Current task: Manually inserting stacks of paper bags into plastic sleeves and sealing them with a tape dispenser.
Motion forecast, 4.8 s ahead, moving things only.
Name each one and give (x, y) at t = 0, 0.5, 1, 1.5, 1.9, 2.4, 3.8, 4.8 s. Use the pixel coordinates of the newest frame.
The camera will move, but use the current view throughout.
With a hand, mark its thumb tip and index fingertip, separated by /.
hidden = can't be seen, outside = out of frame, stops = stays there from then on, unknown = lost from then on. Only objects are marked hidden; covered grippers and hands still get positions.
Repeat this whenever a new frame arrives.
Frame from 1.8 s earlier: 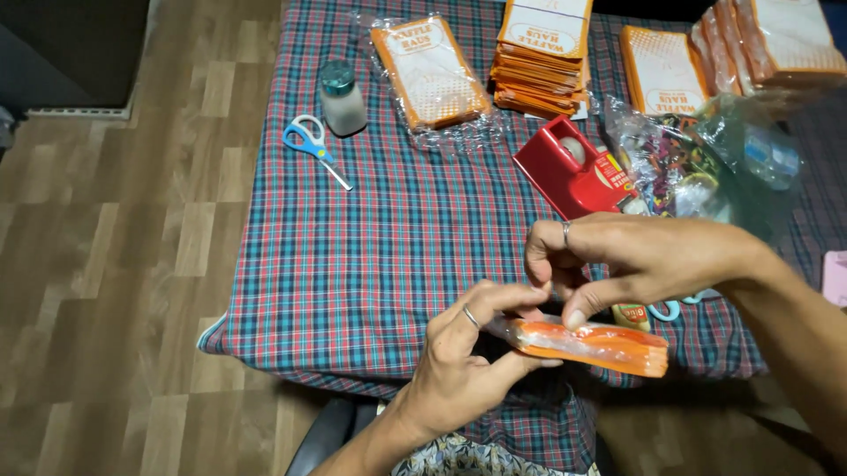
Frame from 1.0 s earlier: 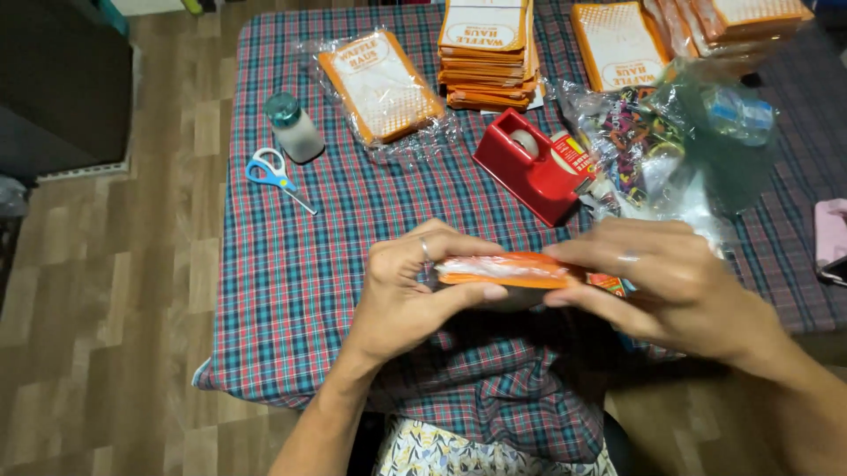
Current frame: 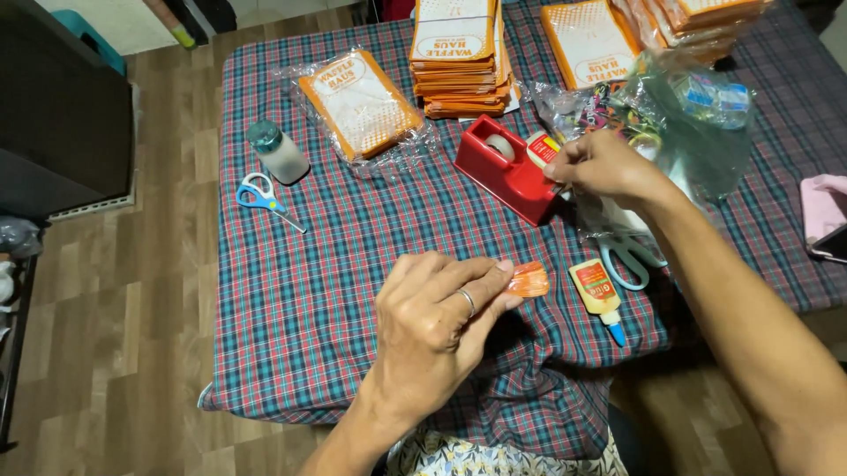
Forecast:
orange paper bag stack in tight plastic wrap: (510, 284) (506, 279) (509, 278) (508, 280) (503, 276) (493, 294) (510, 290) (468, 262)
left hand: (522, 293)/(512, 268) (516, 287)/(507, 265) (519, 287)/(506, 266) (520, 289)/(506, 264) (501, 301)/(507, 248) (524, 339)/(510, 249) (512, 312)/(504, 259) (418, 289)/(410, 236)
right hand: (547, 174)/(554, 183) (584, 192)/(581, 194) (578, 216)/(579, 211) (597, 181)/(602, 179) (607, 232)/(596, 245) (554, 295)/(515, 273) (512, 260)/(509, 256) (530, 280)/(525, 245)

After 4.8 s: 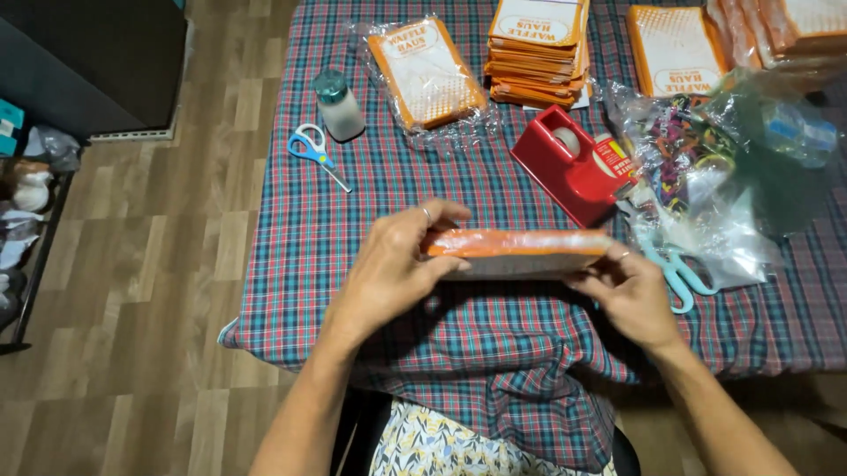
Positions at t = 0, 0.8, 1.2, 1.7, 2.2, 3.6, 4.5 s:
orange paper bag stack in tight plastic wrap: (516, 251) (520, 252) (522, 253) (519, 250) (521, 251) (456, 257) (469, 272)
left hand: (467, 266)/(472, 211) (468, 257)/(477, 237) (465, 255)/(472, 229) (469, 260)/(463, 243) (467, 257)/(462, 243) (429, 260)/(445, 229) (449, 261)/(441, 262)
right hand: (571, 282)/(573, 246) (607, 229)/(610, 202) (619, 171)/(617, 183) (640, 190)/(638, 201) (644, 209)/(640, 207) (483, 258)/(491, 242) (486, 260)/(480, 248)

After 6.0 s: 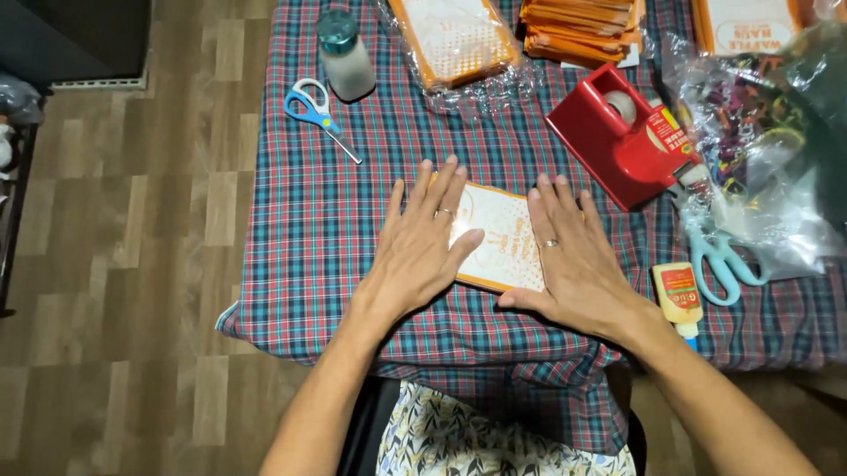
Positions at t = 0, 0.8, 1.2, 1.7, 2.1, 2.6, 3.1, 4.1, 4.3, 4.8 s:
orange paper bag stack in tight plastic wrap: (495, 238) (521, 264) (577, 310) (590, 262) (586, 250) (523, 160) (506, 137) (471, 87) stops
orange paper bag stack in loose plastic sleeve: (454, 33) (454, 33) (454, 33) (454, 33) (471, 6) outside (643, 102) (548, 220) (542, 244) (540, 250)
left hand: (481, 230)/(462, 173) (452, 237)/(440, 233) (484, 227)/(499, 242) (476, 87)/(403, 40) (456, 21)/outside outside unknown
right hand: (494, 302)/(528, 192) (563, 272)/(589, 236) (613, 293)/(594, 266) (646, 254)/(630, 251) (640, 250)/(624, 243) (582, 141)/(562, 141) (619, 118)/(598, 115) (646, 235)/(702, 181) (663, 235)/(631, 182) (654, 229)/(632, 215)

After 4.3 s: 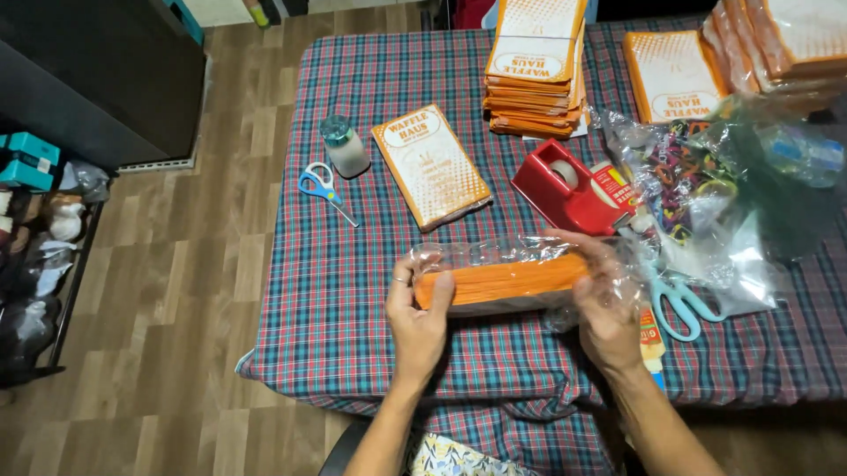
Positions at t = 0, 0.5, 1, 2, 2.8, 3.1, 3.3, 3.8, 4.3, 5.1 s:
orange paper bag stack in loose plastic sleeve: (503, 286) (503, 290) (516, 281) (521, 257) (512, 254) (492, 264) (489, 252) (483, 272) (487, 268) (507, 252)
left hand: (450, 271)/(436, 256) (450, 280)/(450, 276) (430, 260)/(447, 268) (548, 204)/(557, 203) (513, 228)/(512, 226) (482, 292)/(440, 206) (402, 258)/(405, 263) (421, 267)/(404, 238) (427, 260)/(418, 246) (407, 237)/(419, 244)
right hand: (577, 273)/(561, 231) (582, 268)/(567, 257) (631, 244)/(611, 245) (608, 246)/(608, 231) (504, 238)/(511, 225) (533, 240)/(539, 233) (581, 228)/(590, 226) (566, 253)/(576, 253) (566, 251)/(572, 253) (614, 213)/(621, 214)

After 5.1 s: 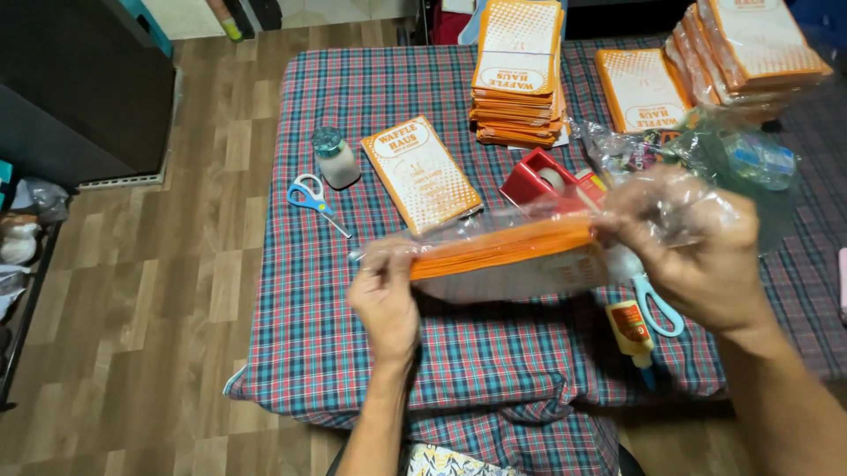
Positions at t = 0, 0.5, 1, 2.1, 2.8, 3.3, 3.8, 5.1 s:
orange paper bag stack in loose plastic sleeve: (503, 258) (473, 275) (467, 259) (490, 362) (526, 303) (533, 271) (491, 267) (482, 270)
left hand: (403, 246)/(415, 253) (398, 245)/(397, 258) (534, 276)/(535, 270) (445, 399)/(505, 393) (497, 259)/(484, 203) (590, 308)/(531, 206) (488, 281)/(526, 235) (541, 243)/(533, 241)
right hand: (606, 216)/(611, 217) (551, 259)/(555, 260) (528, 213)/(548, 220) (640, 332)/(618, 326) (595, 258)/(597, 249) (566, 213)/(571, 203) (585, 249)/(582, 239) (545, 258)/(548, 227)

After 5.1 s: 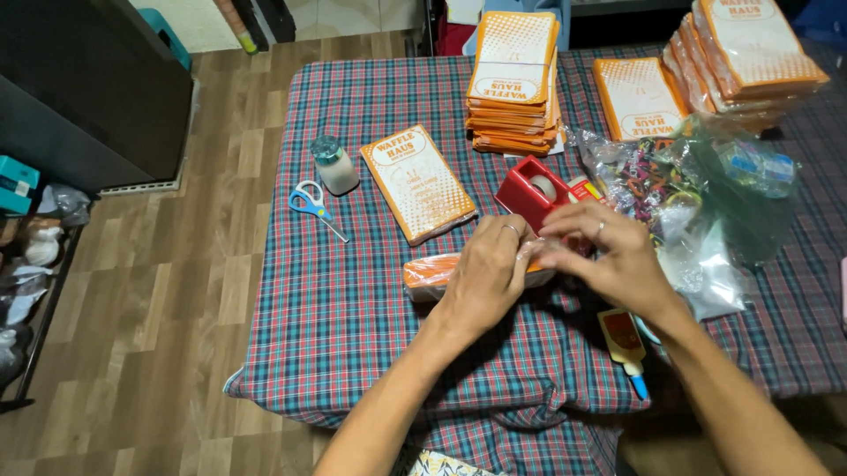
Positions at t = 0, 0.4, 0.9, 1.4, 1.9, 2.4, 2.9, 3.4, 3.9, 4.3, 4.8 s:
orange paper bag stack in loose plastic sleeve: (476, 274) (473, 271) (471, 272) (466, 272) (460, 287) (454, 297) (456, 295) (461, 296) (462, 291) (470, 291) (475, 293)
left hand: (535, 248)/(527, 246) (542, 264)/(536, 240) (529, 247)/(512, 248) (510, 250)/(499, 250) (504, 290)/(492, 278) (495, 290)/(484, 296) (496, 282)/(490, 281) (501, 274)/(489, 284) (501, 275)/(501, 271) (496, 285)/(493, 277) (508, 289)/(505, 283)
right hand: (537, 263)/(540, 232) (541, 244)/(541, 220) (530, 254)/(531, 246) (523, 250)/(516, 238) (513, 273)/(514, 278) (515, 284)/(518, 286) (510, 275)/(523, 275) (519, 263)/(528, 276) (525, 275)/(525, 271) (532, 276)/(536, 260) (535, 279)/(534, 266)

